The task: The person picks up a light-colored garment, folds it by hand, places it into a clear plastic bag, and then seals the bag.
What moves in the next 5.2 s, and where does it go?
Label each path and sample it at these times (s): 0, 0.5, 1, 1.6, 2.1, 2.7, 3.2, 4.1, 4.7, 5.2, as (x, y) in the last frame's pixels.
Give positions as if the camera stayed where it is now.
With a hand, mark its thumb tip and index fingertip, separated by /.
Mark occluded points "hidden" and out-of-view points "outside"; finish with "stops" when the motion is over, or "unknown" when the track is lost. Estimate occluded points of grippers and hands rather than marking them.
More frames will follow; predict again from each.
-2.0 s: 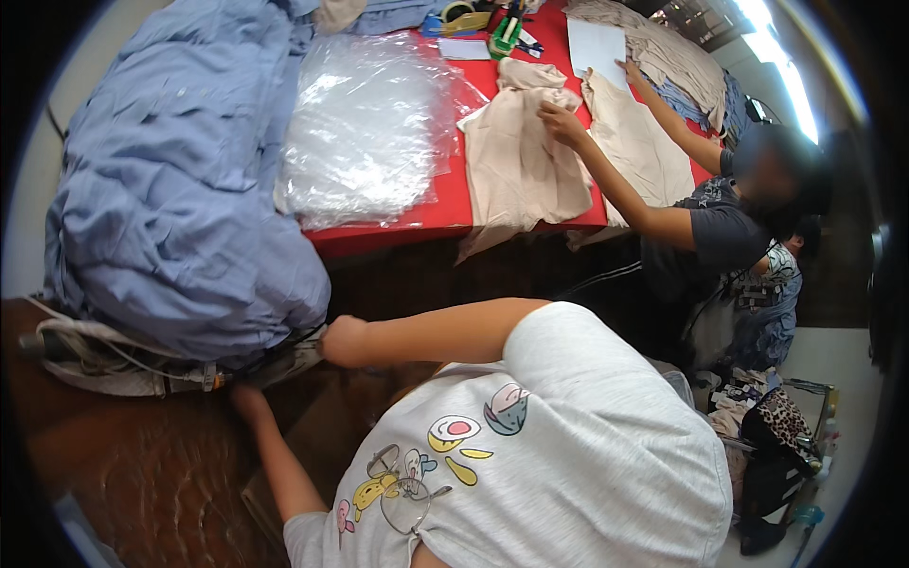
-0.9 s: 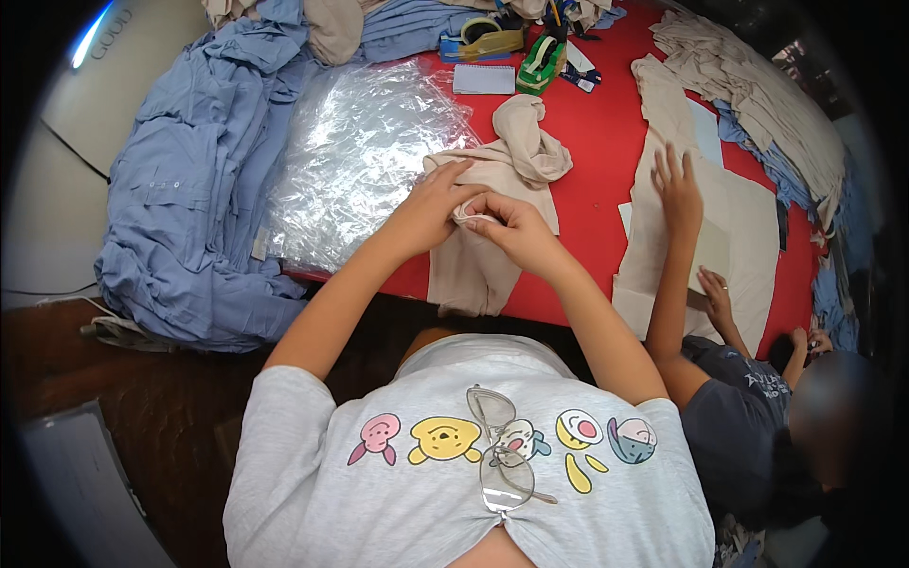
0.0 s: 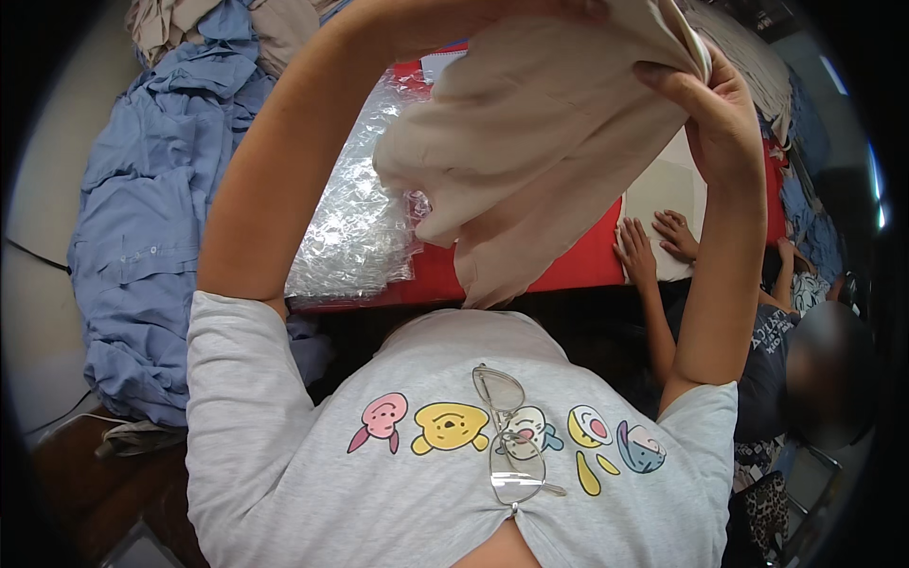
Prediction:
crumpled beige garment: (540, 135) (673, 238) (509, 457) (488, 416) (314, 227) (499, 149) (766, 62) hidden hidden hidden
clear plastic bag: hidden hidden hidden hidden hidden hidden hidden (362, 172) (561, 169) (524, 278)
left hand: (605, 20)/(601, 8) (533, 254)/(553, 203) (510, 528)/(563, 496) (335, 506)/(318, 485) (270, 321)/(256, 206) (529, 137)/(530, 85) (474, 195)/(468, 167) (357, 247)/(324, 216) (398, 240)/(371, 196) (507, 283)/(502, 270)
right hand: (652, 77)/(645, 36) (810, 332)/(831, 255) (554, 475)/(540, 465) (578, 377)/(565, 347) (457, 253)/(436, 234) (530, 92)/(506, 88) (734, 60)/(730, 60) (432, 145)/(447, 143) (561, 262)/(564, 260) (547, 356)/(540, 350)

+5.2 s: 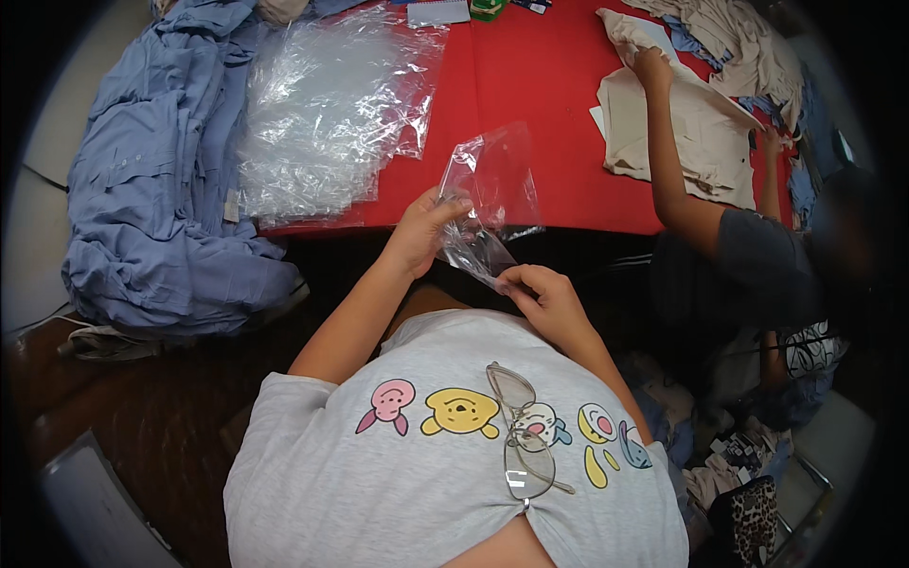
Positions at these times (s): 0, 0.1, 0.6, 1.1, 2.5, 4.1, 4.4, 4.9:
clear plastic bag: (487, 199) (492, 210) (556, 241) (552, 297) (473, 287) (485, 237) stops
left hand: (467, 200)/(466, 192) (464, 206)/(451, 194) (572, 350)/(584, 289) (529, 300)/(535, 287) (441, 307)/(434, 298) (454, 240)/(453, 244) stops
right hand: (510, 289)/(502, 280) (534, 294)/(527, 284) (604, 285)/(598, 285) (577, 306)/(590, 286) (506, 306)/(507, 300) (515, 246)/(517, 244) stops

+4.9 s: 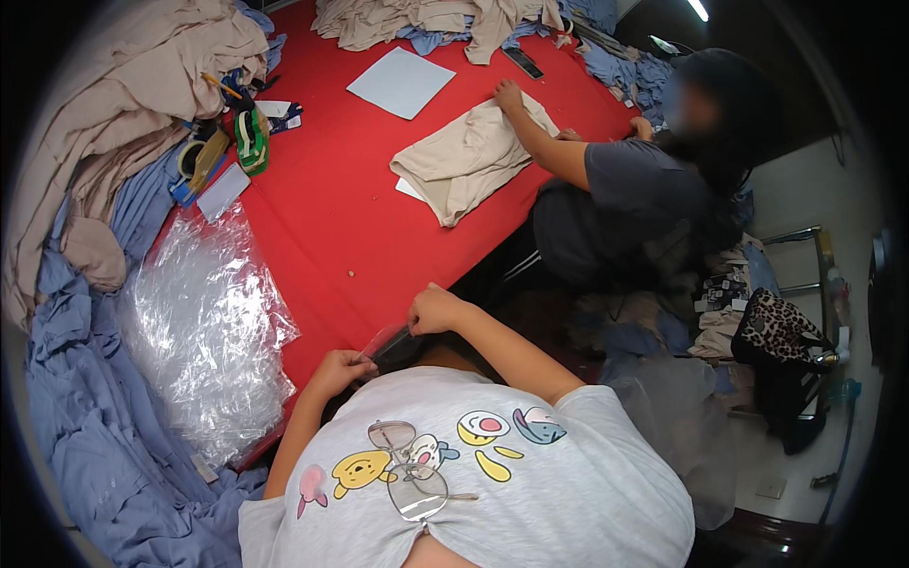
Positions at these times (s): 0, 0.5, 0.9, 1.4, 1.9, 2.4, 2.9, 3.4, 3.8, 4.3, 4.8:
clear plastic bag: (391, 345) (393, 343) (394, 346) (395, 345) (394, 345) (396, 344) (390, 360) (390, 361) (396, 354) (396, 359) (428, 340)
left hand: (373, 367)/(375, 369) (372, 367)/(374, 368) (374, 365)/(377, 368) (374, 363)/(376, 366) (373, 361)/(375, 365) (377, 363)/(378, 366) (379, 187)/(380, 178) (384, 203)/(381, 195) (363, 343)/(366, 336) (337, 344)/(339, 336) (393, 349)/(391, 337)
right hand: (417, 334)/(416, 330) (420, 334)/(419, 330) (421, 334)/(420, 330) (422, 334)/(421, 331) (422, 333)/(421, 331) (421, 334)/(421, 331) (420, 339)/(418, 337) (425, 340)/(422, 338) (424, 338)/(425, 338) (434, 348)/(432, 346) (468, 345)/(466, 342)

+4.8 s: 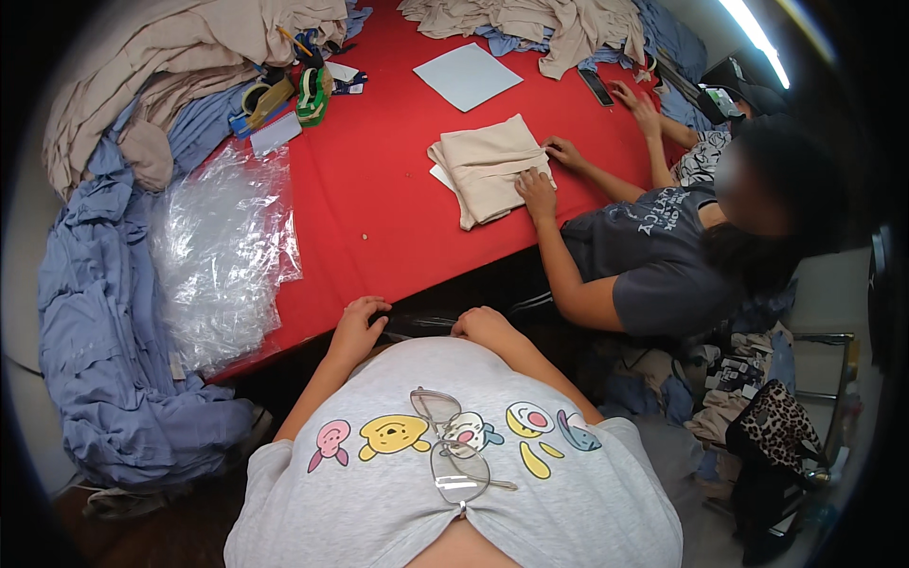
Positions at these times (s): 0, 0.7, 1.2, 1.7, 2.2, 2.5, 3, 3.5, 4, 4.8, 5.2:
beige shirt with blue tag: (491, 168) (491, 168) (491, 168) (491, 168) (433, 208) (430, 211) (397, 257) (398, 254) (382, 257) (389, 260) (392, 260)
clear plastic bag: (422, 324) (444, 332) (444, 331) (423, 325) (430, 341) (450, 346) (455, 332) (470, 311) (441, 301) (451, 345) (443, 296)
left hand: (383, 319)/(386, 308) (396, 305)/(394, 292) (404, 286)/(402, 274) (357, 272)/(359, 267) (401, 172)/(388, 160) (402, 188)/(391, 178) (394, 300)/(398, 305) (337, 255)/(330, 256) (353, 242)/(347, 249) (351, 242)/(337, 230) (356, 250)/(333, 236)
right hand: (458, 341)/(458, 337) (480, 344)/(475, 341) (479, 347)/(473, 344) (459, 346)/(455, 345) (467, 360)/(465, 360) (484, 370)/(480, 371) (487, 324)/(480, 322) (463, 249)/(461, 256) (419, 234)/(435, 241) (446, 313)/(444, 316) (442, 238)/(442, 238)

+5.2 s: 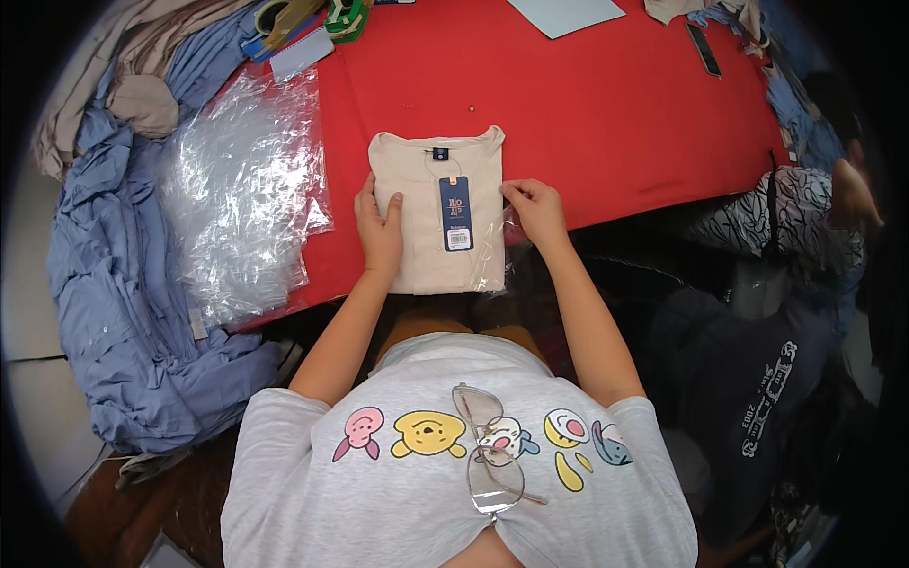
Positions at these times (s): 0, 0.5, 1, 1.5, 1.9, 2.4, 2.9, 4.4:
clear plastic bag: (497, 256) (523, 284) (514, 315) (475, 304) (457, 293) (442, 291) (451, 287) (462, 273)
left hand: (398, 195)/(371, 175) (512, 310)/(510, 255) (495, 329)/(485, 320) (441, 308)/(441, 308) (401, 281)/(401, 278) (372, 267)/(367, 268) (385, 263)/(381, 263) (389, 239)/(383, 237)
right hand: (504, 188)/(504, 185) (557, 270)/(548, 238) (545, 308)/(542, 300) (518, 288)/(516, 284) (491, 254)/(499, 249) (480, 252)/(483, 244) (493, 239)/(499, 234) (502, 208)/(505, 202)

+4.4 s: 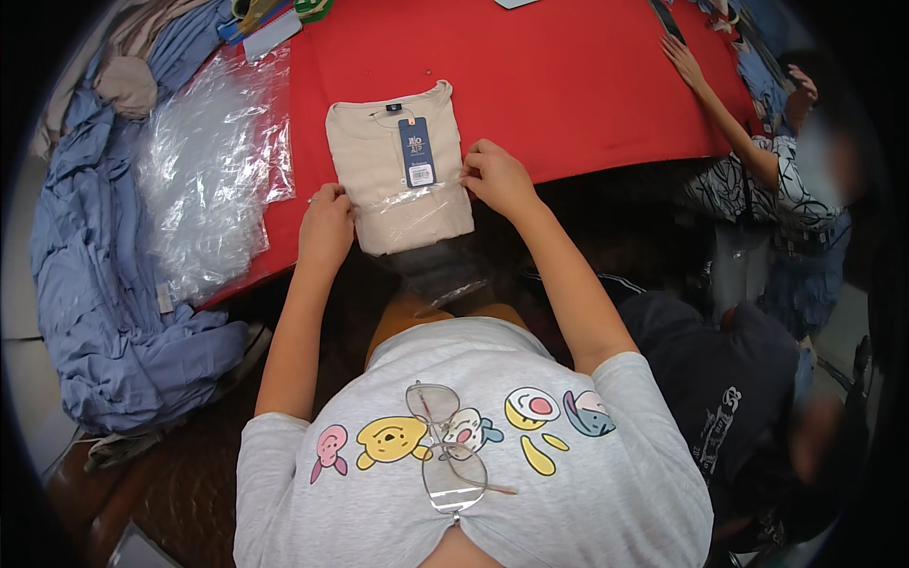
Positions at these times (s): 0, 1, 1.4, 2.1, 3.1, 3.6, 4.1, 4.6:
beige shirt with blue tag: (401, 170) (393, 153) (393, 150) (396, 145) (401, 151) (400, 156) outside (412, 124)
clear plastic bag: (423, 244) (416, 222) (411, 218) (417, 208) (413, 186) (415, 187) (389, 23) (397, 88)
left hand: (351, 209)/(345, 207) (348, 177)/(348, 168) (345, 172)/(347, 157) (377, 151)/(369, 147) (361, 121)/(356, 114) (358, 174)/(347, 165) (312, 85)/(314, 55) (391, 197)/(394, 164)
right hand: (467, 179)/(471, 173) (468, 158)/(470, 153) (470, 161)/(463, 146) (459, 137)/(463, 133) (442, 98)/(442, 91) (460, 145)/(462, 136) (485, 32)/outside (485, 197)/(486, 181)

